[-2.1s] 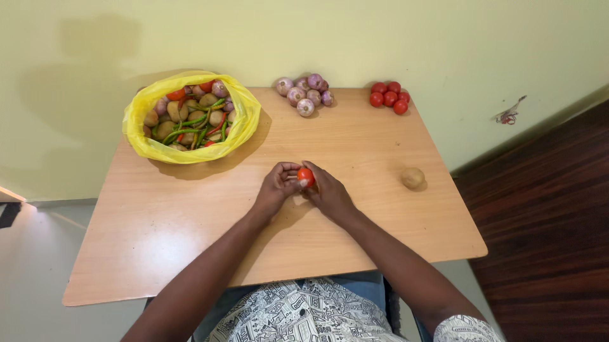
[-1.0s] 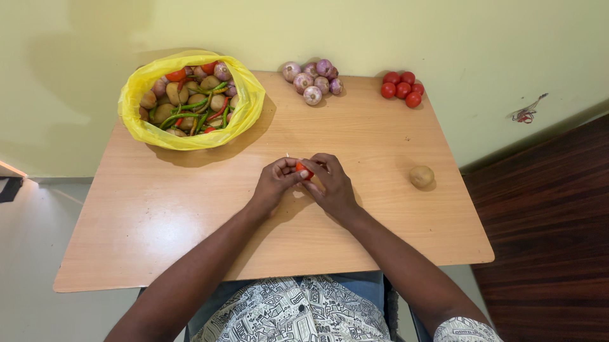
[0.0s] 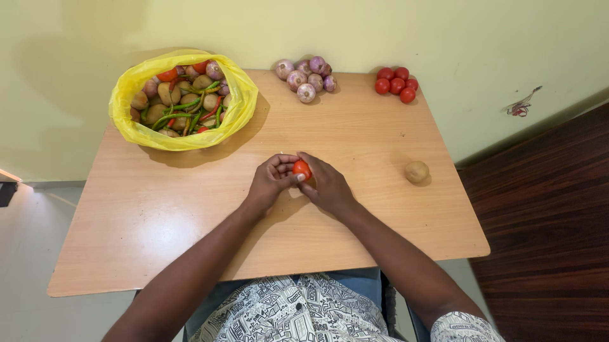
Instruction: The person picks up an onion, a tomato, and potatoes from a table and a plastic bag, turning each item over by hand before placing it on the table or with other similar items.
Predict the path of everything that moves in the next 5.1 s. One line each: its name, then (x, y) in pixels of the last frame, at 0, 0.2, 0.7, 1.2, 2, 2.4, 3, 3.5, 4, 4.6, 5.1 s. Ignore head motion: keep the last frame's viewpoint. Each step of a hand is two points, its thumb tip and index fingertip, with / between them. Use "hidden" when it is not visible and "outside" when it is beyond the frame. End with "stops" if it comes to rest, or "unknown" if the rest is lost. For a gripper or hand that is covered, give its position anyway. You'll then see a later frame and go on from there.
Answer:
left hand: (300, 176)/(298, 161) (299, 174)/(297, 161) (302, 177)/(301, 164) (303, 178)/(301, 165) (304, 180)/(303, 167) (303, 184)/(302, 164) (300, 180)/(300, 167) (302, 182)/(300, 164) (296, 172)/(300, 159) (298, 177)/(294, 155) (299, 179)/(291, 148)
right hand: (300, 186)/(302, 154) (299, 182)/(292, 160) (302, 185)/(297, 158) (302, 187)/(298, 160) (300, 190)/(298, 161) (299, 190)/(305, 153) (299, 189)/(295, 155) (302, 191)/(296, 160) (298, 182)/(305, 155) (301, 184)/(292, 165) (300, 182)/(294, 160)

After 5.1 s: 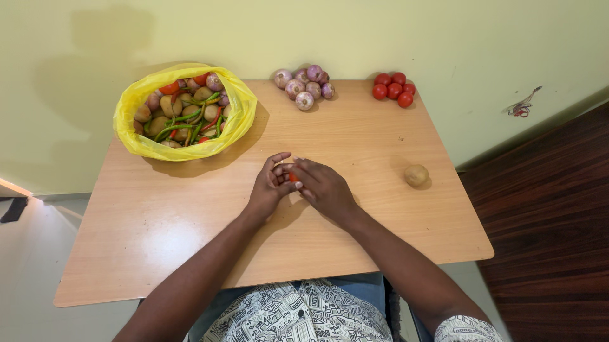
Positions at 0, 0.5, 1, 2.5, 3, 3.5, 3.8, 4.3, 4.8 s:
left hand: (298, 185)/(290, 155) (292, 176)/(295, 164) (294, 180)/(292, 173) (298, 185)/(296, 168) (294, 179)/(295, 166) (299, 184)/(291, 167) (294, 177)/(298, 171) (301, 186)/(295, 171) (302, 186)/(299, 175)
right hand: (299, 188)/(291, 166) (298, 187)/(300, 157) (296, 190)/(297, 160) (297, 190)/(301, 157) (302, 189)/(300, 161) (299, 192)/(295, 162) (300, 192)/(298, 160) (301, 196)/(296, 167) (300, 192)/(294, 162)

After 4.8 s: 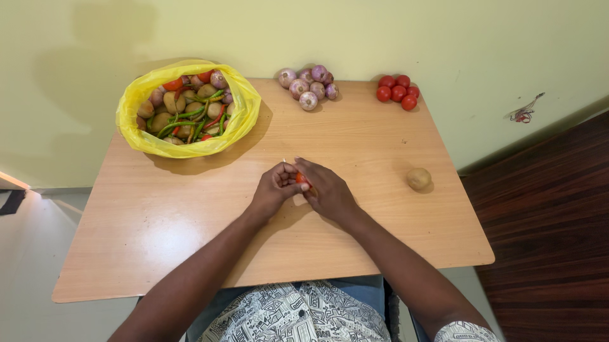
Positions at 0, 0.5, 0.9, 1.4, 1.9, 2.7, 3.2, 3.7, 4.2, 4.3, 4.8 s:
small red tomato: (302, 179) (301, 178) (297, 176) (300, 175) (303, 176) (298, 174) (302, 176) (303, 177) (315, 166) (326, 157) (396, 106)
left hand: (305, 185)/(303, 175) (306, 189)/(304, 172) (303, 181)/(302, 170) (305, 185)/(300, 167) (304, 187)/(296, 164) (301, 183)/(295, 168) (300, 182)/(299, 168) (298, 179)/(295, 166) (296, 171)/(290, 157) (293, 165)/(289, 154) (293, 164)/(291, 157)
right hand: (303, 192)/(298, 162) (303, 196)/(300, 160) (300, 190)/(296, 167) (304, 192)/(299, 164) (303, 195)/(303, 158) (303, 186)/(301, 171) (301, 192)/(304, 159) (300, 190)/(302, 161) (308, 176)/(315, 155) (316, 164)/(325, 146) (387, 108)/(402, 98)

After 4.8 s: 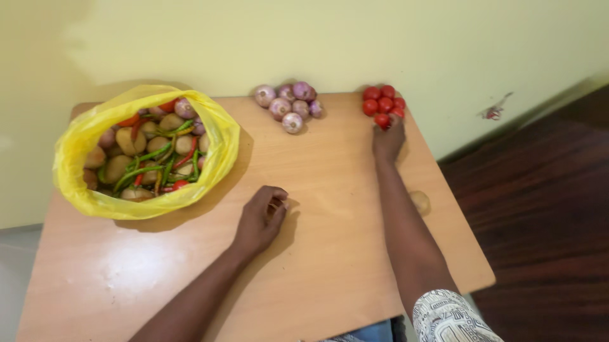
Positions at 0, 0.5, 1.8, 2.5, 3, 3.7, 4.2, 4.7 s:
oval light brown potato: (186, 144) (186, 144) (186, 144) (195, 143) (203, 142) (293, 251) (299, 252) (299, 252)
left hand: (285, 205)/(282, 197) (289, 206)/(286, 200) (284, 206)/(281, 197) (281, 206)/(279, 202) (272, 198)/(273, 189) (282, 229)/(289, 237) (300, 263)/(300, 242) (297, 261)/(297, 243)
right hand: (375, 123)/(391, 113) (374, 121)/(390, 118) (368, 102)/(370, 102) (173, 153)/(171, 131) (213, 147)/(209, 128) (291, 271)/(288, 243) (297, 275)/(294, 236) (296, 274)/(291, 235)

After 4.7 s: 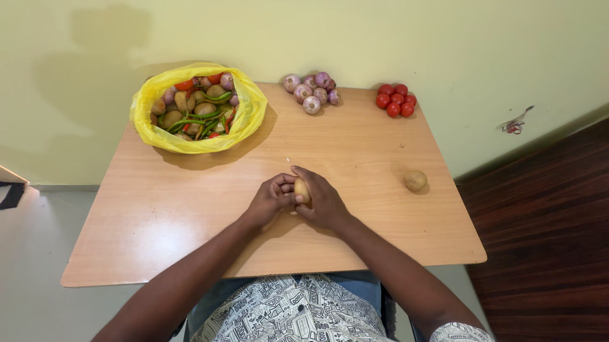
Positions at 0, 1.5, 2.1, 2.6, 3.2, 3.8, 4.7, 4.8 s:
left hand: (299, 197)/(300, 185) (298, 194)/(291, 181) (301, 198)/(300, 178) (291, 181)/(296, 176) (295, 192)/(295, 179) (293, 188)/(299, 173) stops
right hand: (296, 206)/(295, 168) (300, 202)/(287, 179) (297, 202)/(299, 168) (300, 197)/(301, 164) (301, 199)/(302, 164) (299, 199)/(299, 170) (298, 197)/(294, 178) (296, 195)/(293, 176)

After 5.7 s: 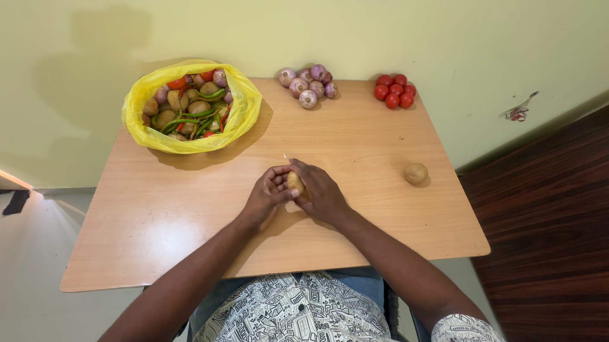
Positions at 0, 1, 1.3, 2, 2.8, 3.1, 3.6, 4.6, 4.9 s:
left hand: (295, 191)/(292, 170) (293, 190)/(287, 172) (294, 190)/(287, 173) (292, 189)/(286, 169) (295, 191)/(296, 177) (291, 184)/(295, 170) (282, 178)/(298, 175) (287, 181)/(292, 166) (295, 191)/(293, 167)

